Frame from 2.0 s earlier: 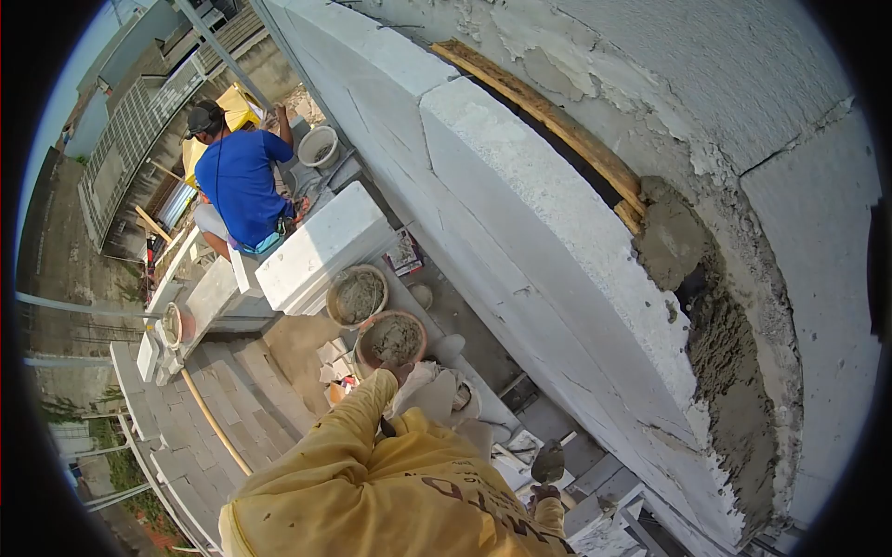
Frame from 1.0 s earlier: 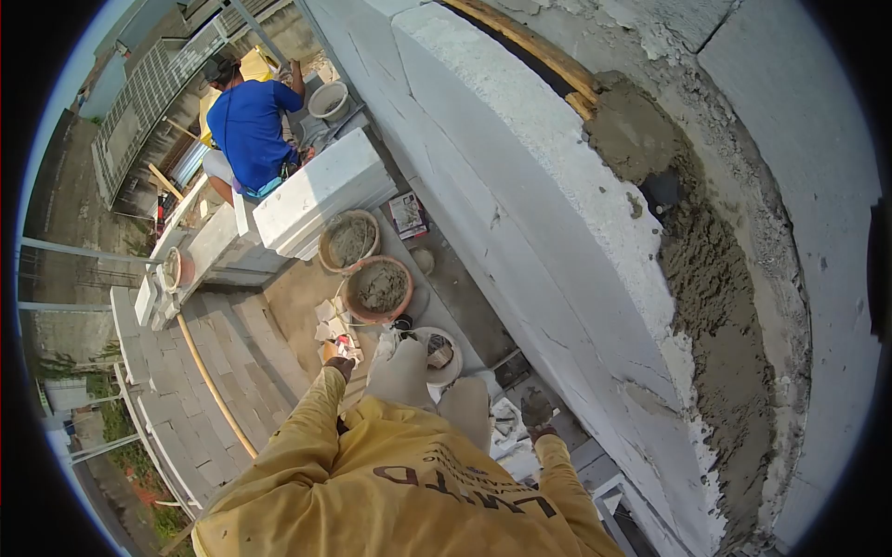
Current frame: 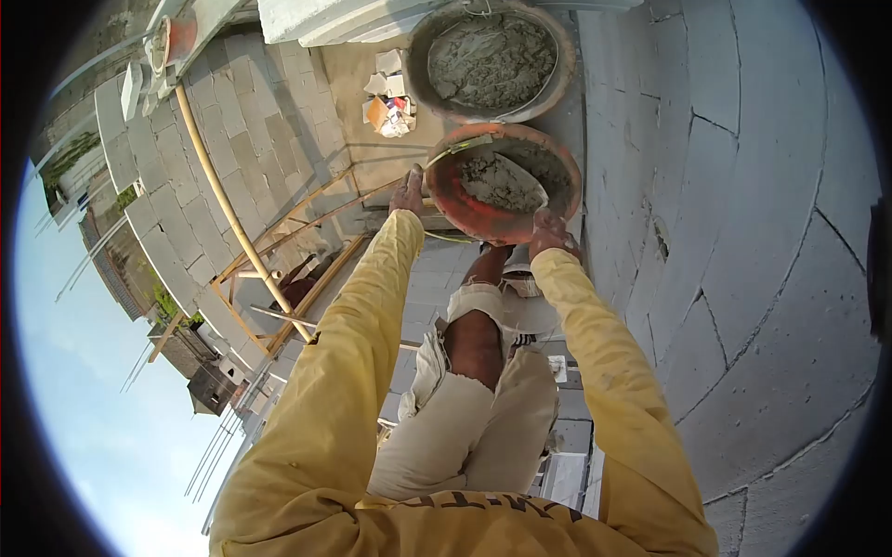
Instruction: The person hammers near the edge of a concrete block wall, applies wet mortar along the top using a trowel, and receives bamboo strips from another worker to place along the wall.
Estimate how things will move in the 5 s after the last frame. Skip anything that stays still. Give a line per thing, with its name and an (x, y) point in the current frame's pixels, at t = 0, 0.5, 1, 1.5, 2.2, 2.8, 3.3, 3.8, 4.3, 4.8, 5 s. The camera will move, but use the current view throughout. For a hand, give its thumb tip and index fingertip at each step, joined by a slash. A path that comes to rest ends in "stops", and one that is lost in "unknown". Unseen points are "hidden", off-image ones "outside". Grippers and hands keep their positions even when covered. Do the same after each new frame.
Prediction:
pointed mortar trowel: (517, 191) (500, 204) (501, 211) (570, 439) hidden hidden hidden hidden hidden hidden hidden
left hand: (415, 168)/(412, 174) (433, 176)/(434, 185) (404, 188)/(409, 195) (407, 316)/(414, 309) (489, 428)/(500, 361) unknown
right hand: (532, 240)/(542, 224) (508, 239)/(515, 222) (518, 257)/(525, 230) (557, 495)/(603, 444) unknown

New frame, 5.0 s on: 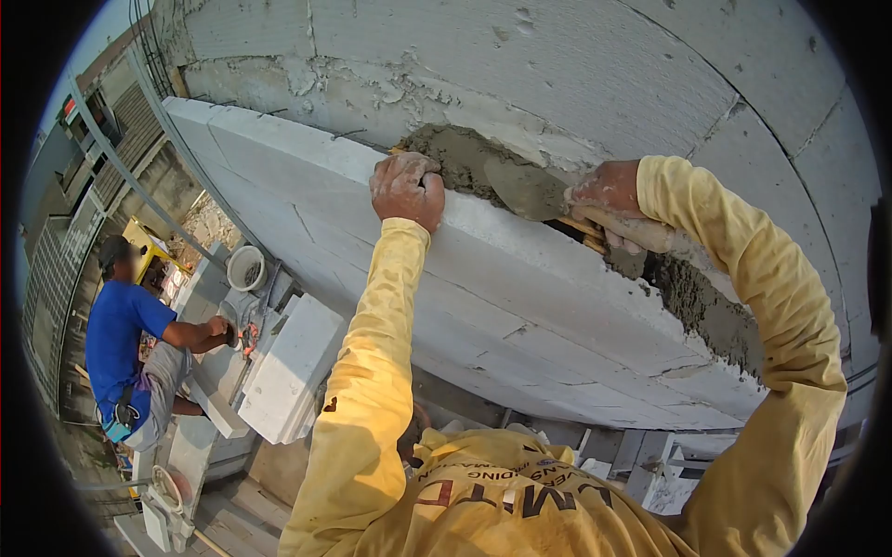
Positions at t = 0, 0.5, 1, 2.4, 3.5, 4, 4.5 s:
pointed mortar trowel: (556, 201) (536, 181) (533, 179) (571, 347) (403, 426) (406, 434) (431, 424)
left hand: (427, 174)/(430, 168) (418, 174)/(422, 170) (422, 174)/(426, 169) (357, 355)/(357, 348) (459, 464)/(438, 458) (454, 463)/(436, 457) (454, 460)/(439, 464)
right hand: (571, 195)/(579, 216) (573, 177)/(565, 198) (546, 180)/(564, 180) (611, 391)/(609, 379) (419, 429)/(417, 423) (419, 431)/(417, 428) (458, 427)/(450, 417)

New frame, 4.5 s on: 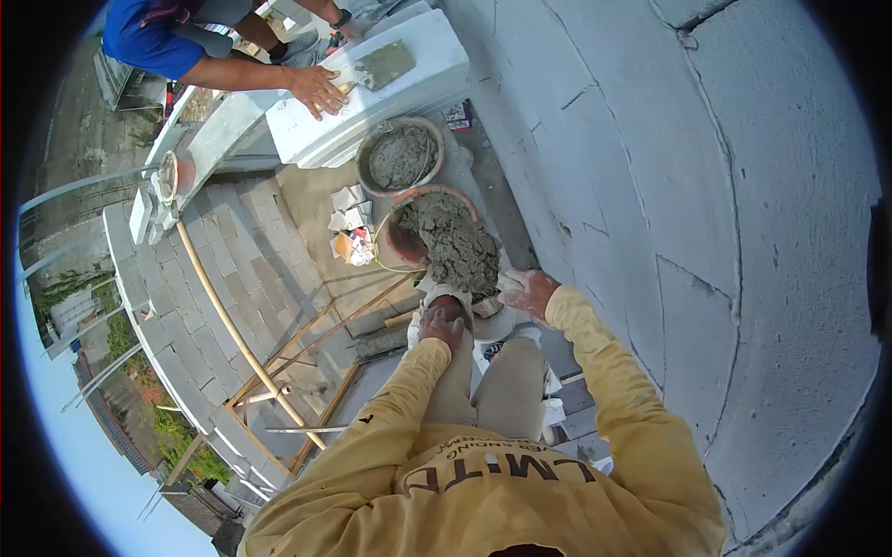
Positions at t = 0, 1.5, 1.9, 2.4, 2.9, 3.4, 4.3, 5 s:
pointed mortar trowel: (475, 266) hidden hidden hidden hidden hidden (756, 555) hidden

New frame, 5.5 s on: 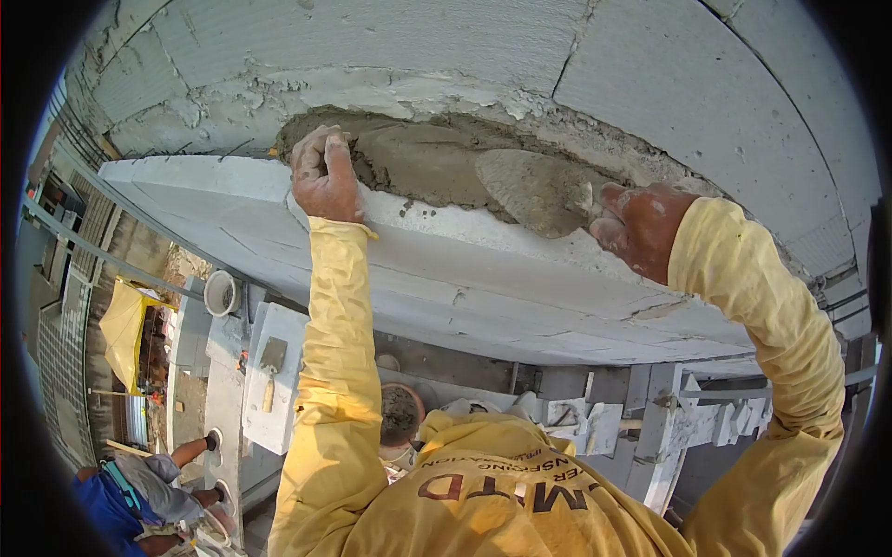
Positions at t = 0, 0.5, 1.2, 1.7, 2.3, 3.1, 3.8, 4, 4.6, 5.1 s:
pointed mortar trowel: (560, 199) (608, 241) (584, 234) (601, 209) (655, 248) (418, 151) (464, 292) (477, 330) (391, 416) (391, 416)
left hand: (333, 140)/(340, 137) (339, 139)/(346, 134) (341, 138)/(345, 133) (345, 139)/(349, 134) (342, 139)/(344, 132) (274, 171)/(282, 151) (360, 408)/(355, 410) (443, 487)/(444, 491) (499, 495)/(504, 495) (505, 510)/(514, 511)
right hand: (587, 234)/(604, 207) (669, 283)/(672, 260) (659, 272)/(667, 246) (684, 254)/(682, 233) (710, 288)/(715, 267) (431, 178)/(452, 158) (617, 331)/(602, 304) (511, 395)/(494, 379) (460, 429)/(451, 422) (510, 365)/(508, 361)

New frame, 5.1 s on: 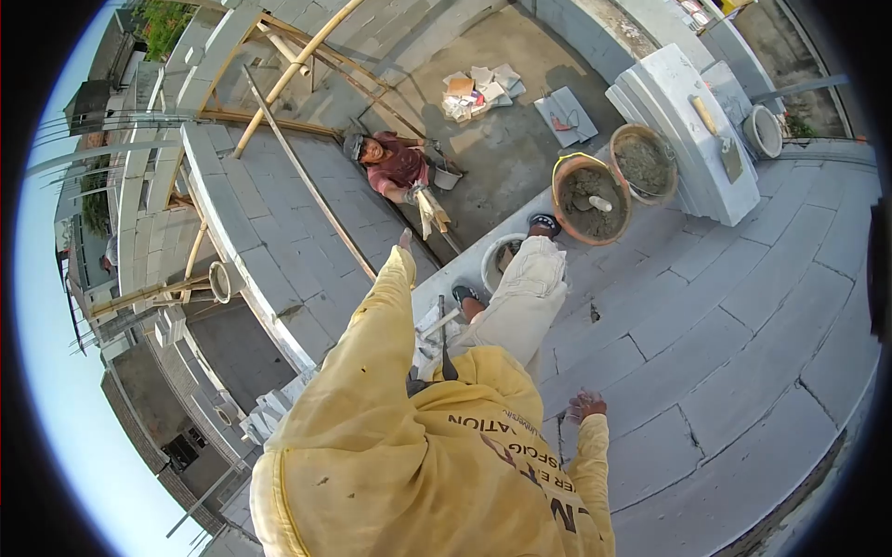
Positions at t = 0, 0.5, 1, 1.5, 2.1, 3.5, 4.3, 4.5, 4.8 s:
bundle of bamboo strips: (431, 212) (431, 212) (441, 227) (444, 219) (598, 190) (739, 142) (759, 146) (764, 143) (838, 195)
broad bamboo strip: hidden hidden hidden hidden (677, 217) (854, 240) (864, 245) hidden hidden
left hand: (418, 247)/(406, 251) (438, 211)/(428, 217) (475, 205)/(480, 213) (485, 205)/(490, 208) (636, 281)/(635, 268) (794, 282)/(788, 264) (807, 281)/(806, 253) (820, 280)/(816, 254) unknown
right hand: (581, 393)/(582, 388) (573, 339)/(574, 339) (501, 204)/(504, 202) (499, 217)/(500, 212) (626, 325)/(639, 304) unknown

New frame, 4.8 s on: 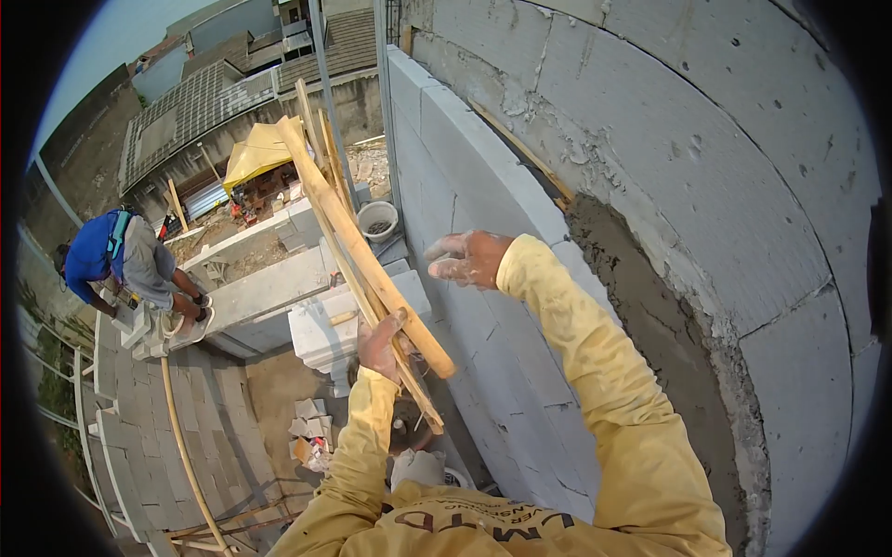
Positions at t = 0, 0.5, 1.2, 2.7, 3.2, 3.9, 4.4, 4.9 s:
bundle of bamboo strips: (360, 265) (385, 206) (275, 384) (285, 324) (282, 329) (301, 292) (339, 305) (329, 239)
broad bamboo strip: (360, 255) (426, 167) (450, 75) (474, 100) (461, 94) (428, 101) stops
left hand: (395, 318)/(389, 306) (421, 224)/(405, 221) (314, 419)/(299, 416) (314, 360)/(306, 360) (311, 363)/(302, 363) (316, 306)/(315, 305) (363, 326)/(358, 324) (360, 285)/(351, 277)
right hand: (451, 245)/(452, 230) (479, 216)/(475, 209) (461, 89)/(472, 81) (490, 103)/(492, 99) (487, 105)/(492, 104) (381, 175)/(385, 179) (379, 358)/(374, 366) (368, 321)/(364, 321)

